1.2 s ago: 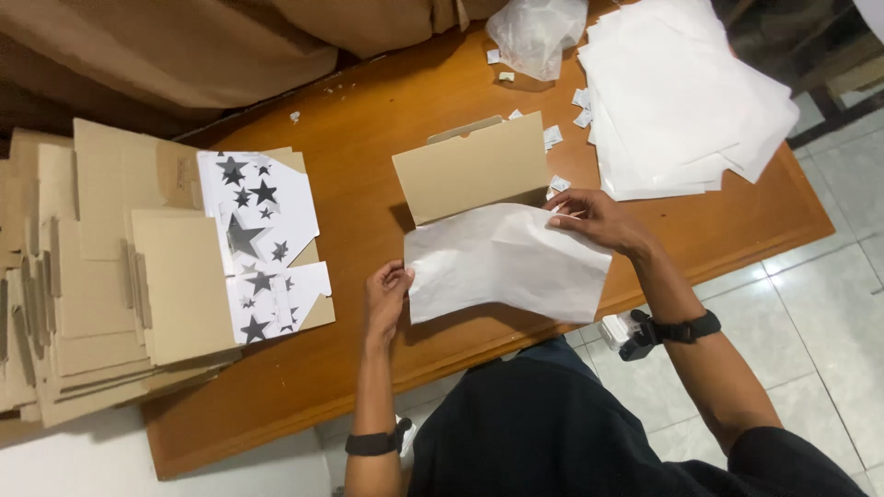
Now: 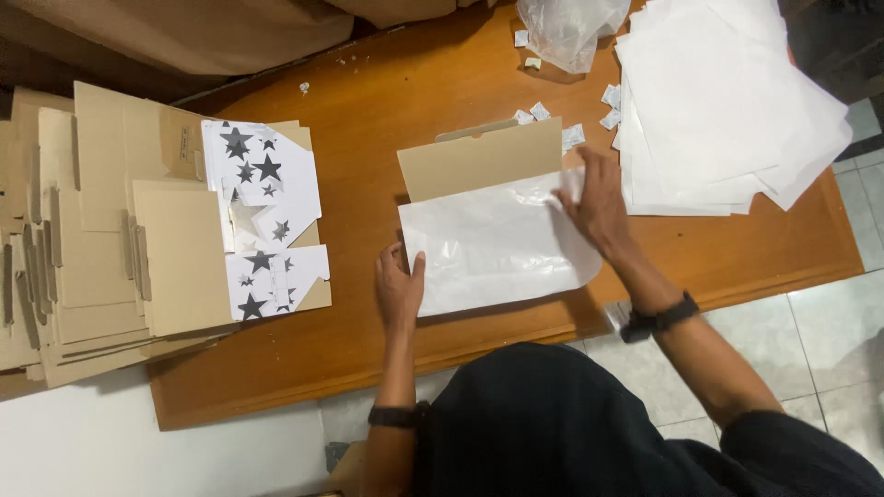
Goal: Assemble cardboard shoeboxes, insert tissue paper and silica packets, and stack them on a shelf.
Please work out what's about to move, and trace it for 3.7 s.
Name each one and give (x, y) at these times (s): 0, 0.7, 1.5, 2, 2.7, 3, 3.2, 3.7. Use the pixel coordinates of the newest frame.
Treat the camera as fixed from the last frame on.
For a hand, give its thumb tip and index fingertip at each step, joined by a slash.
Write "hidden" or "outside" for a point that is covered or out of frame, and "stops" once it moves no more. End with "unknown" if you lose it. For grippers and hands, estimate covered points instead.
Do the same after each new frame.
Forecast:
left hand: (420, 254)/(397, 246) (470, 272)/(467, 236) (469, 271)/(472, 230) (480, 281)/(473, 233) (465, 287)/(466, 235) (461, 261)/(468, 237) (483, 238)/(486, 225) (609, 234)/(601, 224)
right hand: (557, 192)/(579, 149) (522, 264)/(511, 217) (537, 244)/(522, 218) (525, 262)/(523, 228) (536, 256)/(534, 221) (532, 247)/(530, 230) (550, 240)/(549, 223) (617, 216)/(625, 202)

